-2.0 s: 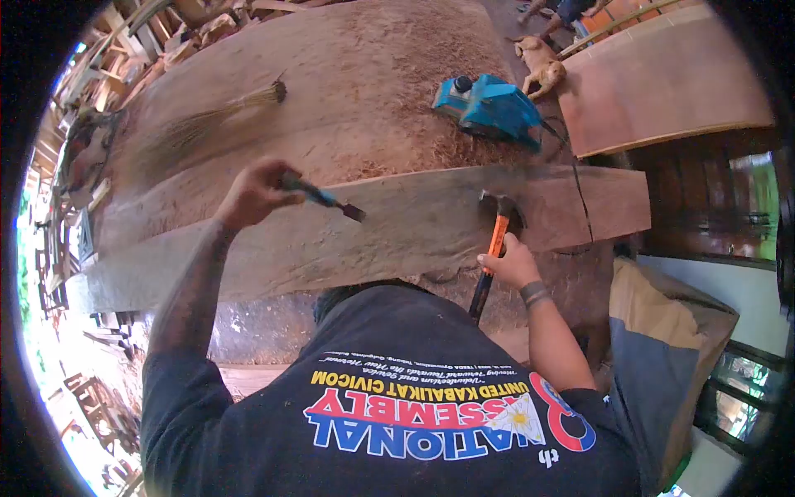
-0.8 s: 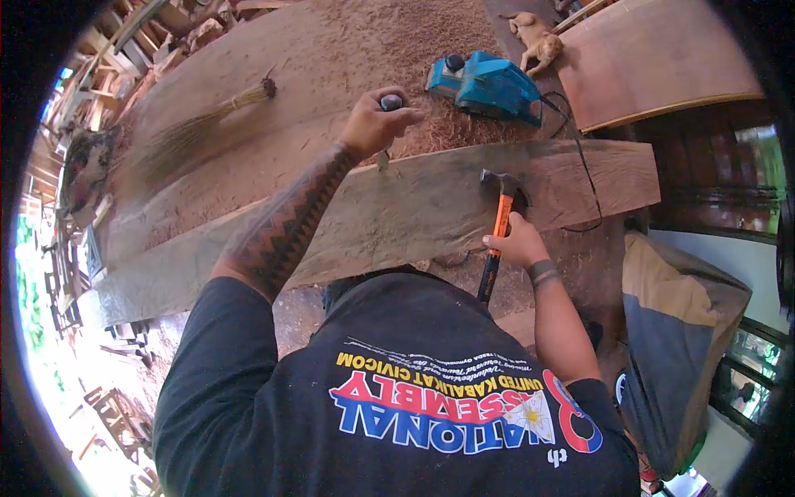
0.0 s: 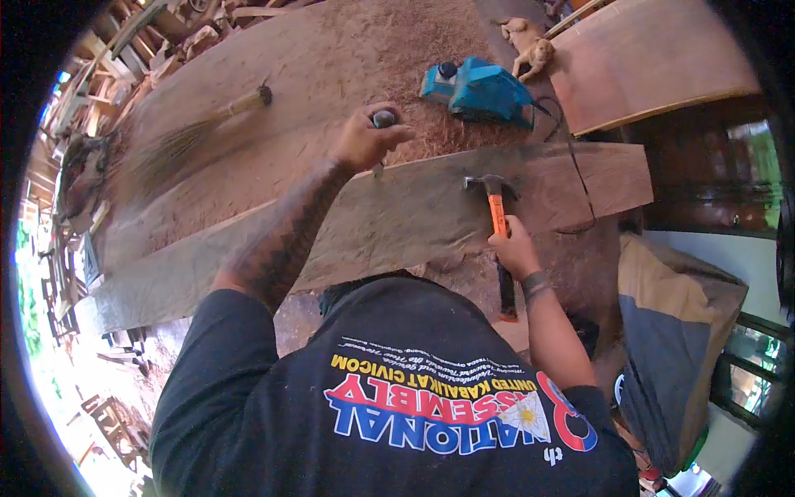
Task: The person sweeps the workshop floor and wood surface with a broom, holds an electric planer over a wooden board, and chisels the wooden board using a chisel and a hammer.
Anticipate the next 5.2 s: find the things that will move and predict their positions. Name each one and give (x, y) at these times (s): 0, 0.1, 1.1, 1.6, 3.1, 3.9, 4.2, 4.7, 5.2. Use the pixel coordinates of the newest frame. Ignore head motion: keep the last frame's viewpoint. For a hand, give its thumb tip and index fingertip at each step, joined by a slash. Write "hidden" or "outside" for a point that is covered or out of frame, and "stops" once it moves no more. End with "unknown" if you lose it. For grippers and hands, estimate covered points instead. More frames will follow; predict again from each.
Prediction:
blue-handled chisel: (381, 137) (380, 135) (392, 128) (393, 126) (395, 129) (394, 137) (388, 128) (349, 106) (317, 251)
orange and black claw hammer: (501, 236) (504, 232) (517, 88) (503, 106) (525, 85) (508, 74) (509, 96) (495, 212) (495, 183)
left hand: (412, 131)/(400, 131) (411, 136)/(398, 136) (428, 113)/(420, 113) (426, 110)/(419, 112) (427, 101)/(418, 108) (432, 104)/(421, 113) (426, 106)/(416, 109) (387, 114)/(365, 119) (363, 243)/(348, 198)
right hand: (493, 236)/(498, 231) (494, 231)/(494, 222) (502, 90)/(508, 53) (489, 111)/(483, 83) (509, 76)/(508, 59) (482, 66)/(482, 56) (495, 91)/(492, 81) (490, 203)/(485, 177) (472, 186)/(483, 187)

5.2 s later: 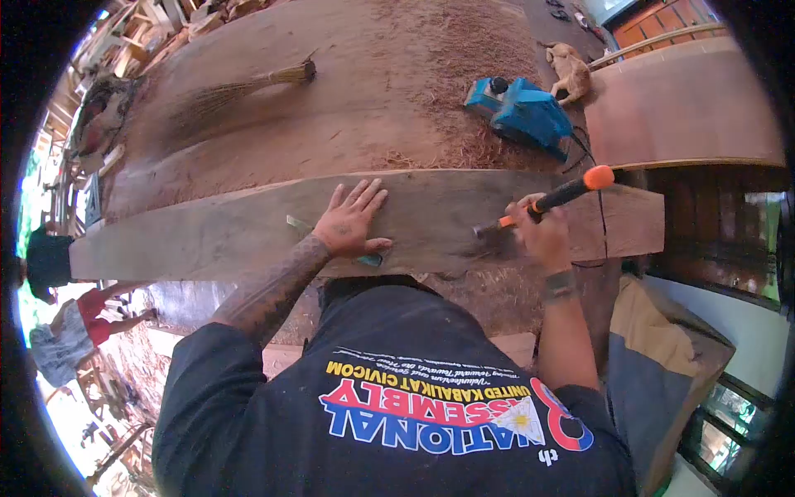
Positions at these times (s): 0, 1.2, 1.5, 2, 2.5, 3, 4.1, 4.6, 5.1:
orange and black claw hammer: (532, 210) (379, 172) (370, 166) (388, 170) (495, 182) (550, 159) (613, 186) (610, 184) (544, 155)
left hand: (387, 241)/(380, 193) (306, 228)/(280, 215) (309, 226)/(280, 214) (307, 228)/(278, 215) (306, 226)/(275, 213) (436, 194)/(436, 176) (522, 267)/(516, 250) (522, 271)/(516, 263) (370, 196)/(364, 193)
right hand: (510, 209)/(518, 212) (358, 186)/(386, 186) (358, 183)/(376, 184) (354, 175)/(368, 172) (547, 180)/(544, 173) (578, 146)/(561, 150) (609, 165)/(612, 173) (600, 174)/(599, 184) (546, 159)/(539, 182)

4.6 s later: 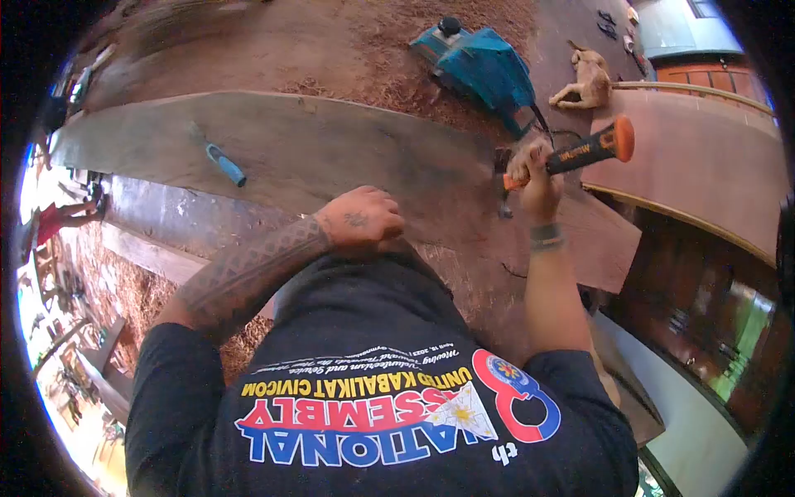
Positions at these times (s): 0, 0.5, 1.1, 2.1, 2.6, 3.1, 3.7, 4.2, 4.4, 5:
orange and black claw hammer: (547, 166) (422, 85) (245, 81) (231, 90) (213, 75) (327, 105) (358, 167) (353, 203) (406, 190) (519, 236)
left hand: (389, 240)/(389, 228) (247, 115)/(247, 111) (239, 140)/(237, 138) (232, 136)/(228, 141) (229, 139)/(226, 143) (246, 131)/(248, 126) (336, 170)/(343, 164) (316, 156)/(321, 160) (274, 104)/(277, 103) (302, 88)/(302, 91)
right hand: (533, 147)/(530, 162) (415, 87)/(414, 123) (233, 64)/(260, 91) (217, 108)/(238, 102) (178, 87)/(197, 90) (324, 104)/(341, 109) (357, 218)/(377, 189) (345, 253)/(346, 229) (381, 231)/(397, 216) (514, 218)/(516, 229)

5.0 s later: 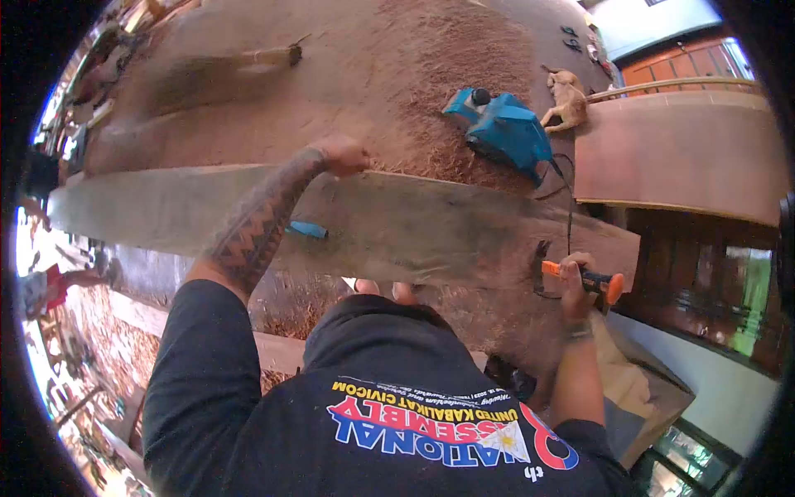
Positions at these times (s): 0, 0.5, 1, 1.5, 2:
orange and black claw hammer: (571, 273) (532, 267) (579, 248) (581, 256) (573, 237)
left hand: (365, 163)/(360, 165) (357, 137)/(349, 118) (475, 316)/(479, 280) (427, 256)/(400, 230) (404, 237)/(367, 217)
right hand: (568, 262)/(567, 268) (523, 257)/(527, 259) (577, 236)/(569, 241) (577, 263)/(550, 254) (582, 234)/(554, 243)

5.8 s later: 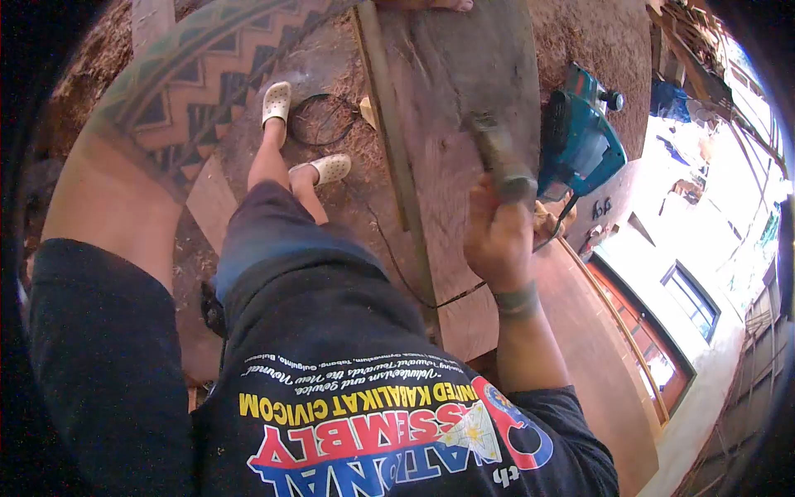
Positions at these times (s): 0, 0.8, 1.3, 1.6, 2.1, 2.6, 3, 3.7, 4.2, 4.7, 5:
orange and black claw hammer: (503, 186) (538, 180) (542, 168) (528, 165) (512, 165) (516, 162) (530, 23) outside outside (521, 6) (526, 6)
right hand: (475, 193)/(481, 180) (513, 178)/(523, 163) (516, 165)/(525, 155) (510, 159)/(522, 153) (500, 169)/(511, 164) (503, 161)/(514, 163) (518, 14)/(526, 27) outside outside outside outside

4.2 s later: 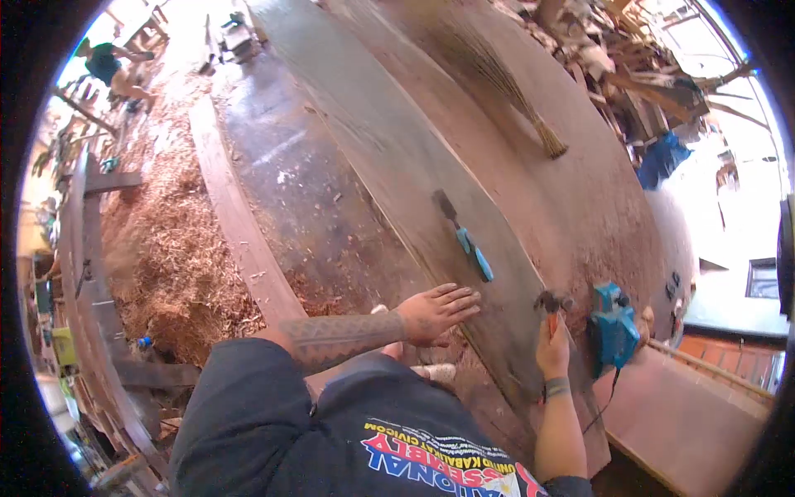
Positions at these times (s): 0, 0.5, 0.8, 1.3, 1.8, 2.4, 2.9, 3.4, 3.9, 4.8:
blue-handled chisel: (465, 239) (462, 254) (492, 326) (419, 200) (364, 149) (367, 153) (362, 147) (377, 119) (364, 84) (306, 22)
orange and black claw hammer: (553, 327) (552, 328) (554, 331) (538, 305) (507, 230) (509, 227) (476, 196) (467, 184) (466, 181) (344, 51)
left hand: (451, 343)/(477, 307) (466, 283)/(485, 267) (494, 342)/(511, 336) (439, 208)/(443, 181) (364, 138)/(371, 113) (366, 140)/(371, 117) (368, 138)/(372, 114) (370, 105)/(376, 84) (349, 61)/(359, 52) (299, 4)/outside
right hand: (545, 324)/(555, 312) (545, 324)/(554, 312) (547, 322)/(551, 315) (531, 297)/(531, 293) (498, 221)/(507, 240) (497, 221)/(510, 230) (463, 191)/(476, 201) (456, 179)/(476, 193) (452, 175)/(465, 187) (336, 50)/(347, 53)

